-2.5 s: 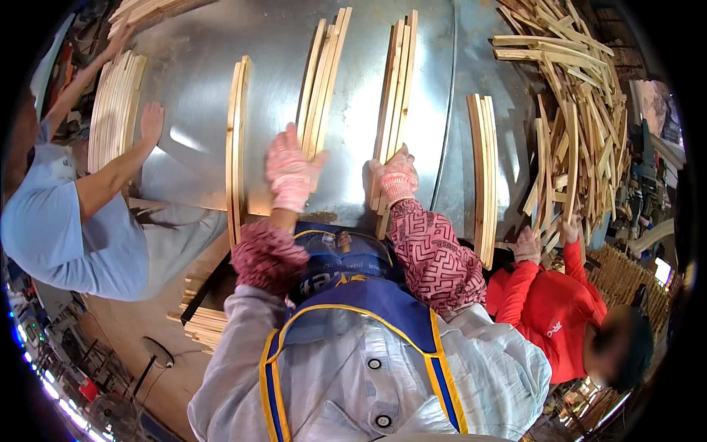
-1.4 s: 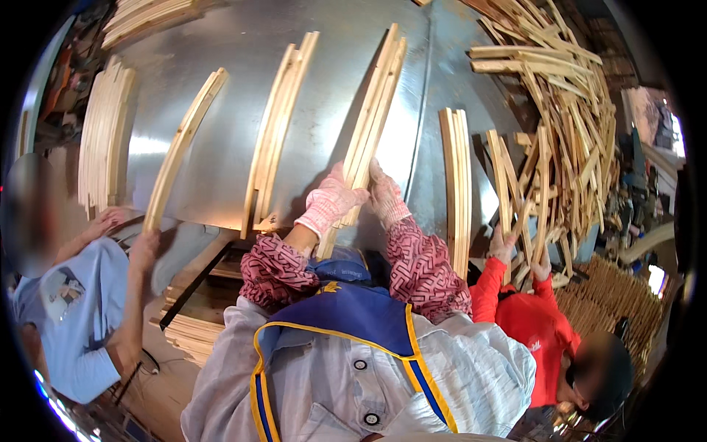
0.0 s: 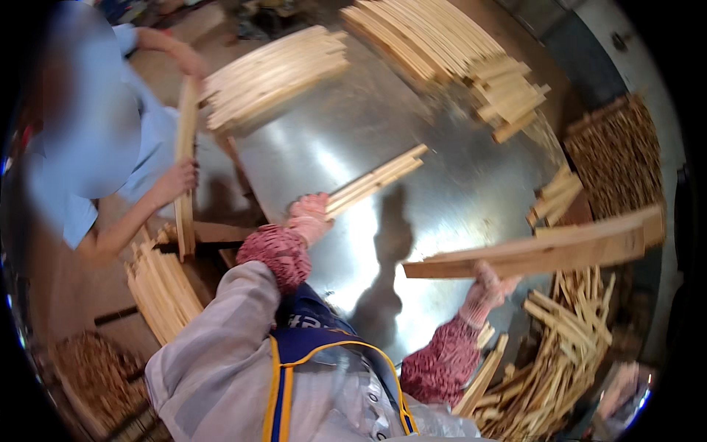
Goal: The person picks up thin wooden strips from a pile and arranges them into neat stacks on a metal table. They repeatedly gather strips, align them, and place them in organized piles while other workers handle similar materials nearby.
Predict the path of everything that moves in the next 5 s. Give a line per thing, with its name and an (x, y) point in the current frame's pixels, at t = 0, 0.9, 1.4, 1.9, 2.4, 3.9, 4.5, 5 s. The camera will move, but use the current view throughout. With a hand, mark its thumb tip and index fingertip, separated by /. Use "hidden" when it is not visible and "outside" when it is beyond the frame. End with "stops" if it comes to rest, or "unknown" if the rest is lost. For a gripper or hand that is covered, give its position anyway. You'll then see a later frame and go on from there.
bundle of thin wooden strips: (359, 189) (305, 102) (312, 110) (307, 96) (307, 96) hidden hidden hidden
thick bundle of wooden strips: (541, 251) (431, 120) (387, 44) (390, 46) (390, 46) hidden hidden hidden
left hand: (330, 222)/(322, 201) (286, 117)/(282, 91) (280, 129)/(275, 97) (315, 136)/(311, 108) (310, 273)/(308, 265) (267, 371)/(271, 366) (195, 338)/(191, 328) (217, 251)/(216, 240)
right hand: (482, 262)/(512, 246) (424, 187)/(446, 181) (422, 68)/(438, 51) (396, 262)/(420, 249) (357, 296)/(359, 288) (238, 316)/(231, 290) (278, 318)/(283, 299) (301, 252)/(304, 238)

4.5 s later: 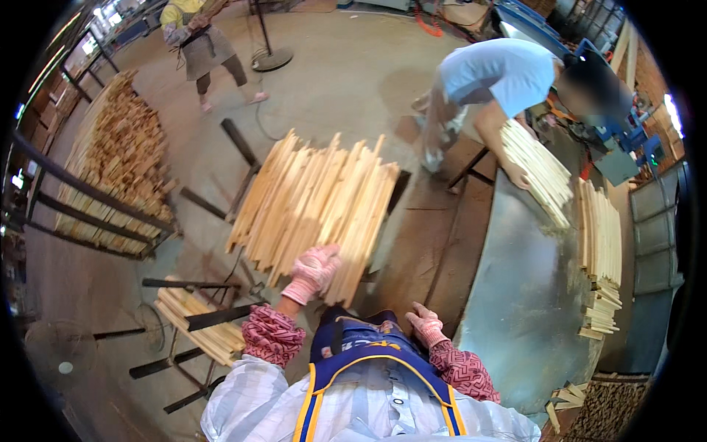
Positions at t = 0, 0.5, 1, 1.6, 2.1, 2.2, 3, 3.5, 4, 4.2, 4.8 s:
left hand: (338, 264)/(335, 251) (442, 232)/(439, 223) (457, 171)/(452, 169) (478, 150)/(474, 150) (455, 98)/(452, 101) (458, 95)/(454, 97) (446, 85)/(446, 88) (454, 69)/(460, 76) (486, 82)/(490, 87) (497, 94)/(501, 101) (529, 98)/(532, 104)
right hand: (405, 315)/(413, 305) (457, 288)/(461, 281) (475, 249)/(471, 255) (485, 214)/(485, 217) (476, 152)/(476, 152) (468, 137)/(467, 135) (460, 135)/(461, 135) (472, 113)/(472, 117) (491, 167)/(496, 180) (489, 171)/(500, 189) (502, 166)/(505, 182)

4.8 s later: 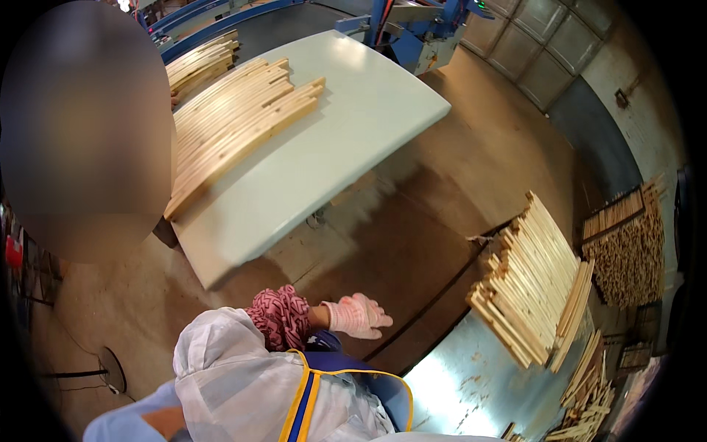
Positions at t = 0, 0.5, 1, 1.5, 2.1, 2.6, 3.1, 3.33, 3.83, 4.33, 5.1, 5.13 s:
single wooden strip: hidden hidden hidden hidden hidden hidden (205, 59) (214, 57) (254, 40) (283, 3) (390, 96) (404, 107)
left hand: (377, 336)/(384, 323) (421, 244)/(423, 233) (429, 135)/(424, 121) (411, 99)/(400, 89) (402, 81)/(387, 76) (390, 83)/(378, 85) (382, 88)/(377, 98) (381, 90)/(375, 101) (374, 88)/(364, 93) (381, 85)/(366, 88) (429, 97)/(419, 110) (431, 100)/(421, 114)
right hand: (401, 408)/(415, 414) (408, 296)/(414, 289) (446, 200)/(445, 198) (456, 141)/(453, 142) (375, 36)/(371, 36) (268, 29)/(265, 32) (226, 53)/(227, 53) (242, 48)/(242, 48) (294, 30)/(290, 30) (323, 12)/(320, 13) (423, 95)/(417, 106) (434, 99)/(428, 111)

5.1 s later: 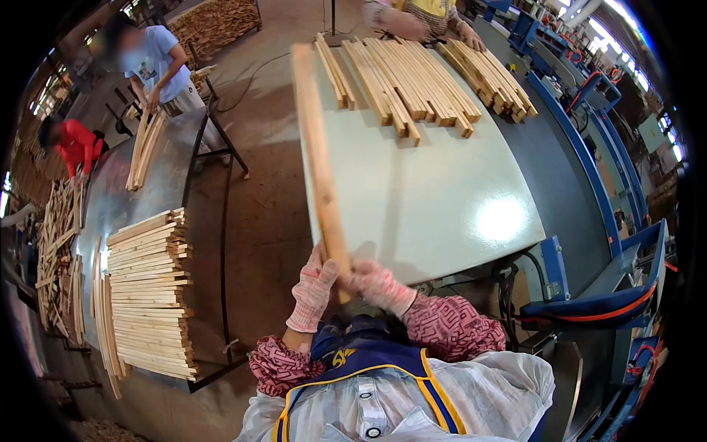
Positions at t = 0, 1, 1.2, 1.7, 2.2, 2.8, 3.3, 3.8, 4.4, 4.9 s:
single wooden strip: (318, 166) (218, 143) (216, 116) (232, 90) (259, 110) (213, 13) hidden hidden hidden hidden
left hand: (338, 262)/(327, 237) (223, 184)/(228, 185) (218, 147)/(222, 149) (194, 110)/(198, 99) (202, 53)/(200, 45) (221, 67)/(215, 72) (221, 73)/(215, 78) (204, 122)/(199, 135) (202, 222)/(195, 242) (211, 319)/(202, 330)
right hand: (343, 277)/(336, 269) (255, 166)/(259, 162) (251, 125)/(256, 119) (285, 68)/(281, 61) (290, 98)/(293, 95) (216, 28)/(219, 29) (234, 95)/(234, 97) (232, 134)/(234, 139) (151, 237)/(149, 229) (157, 253)/(153, 235)

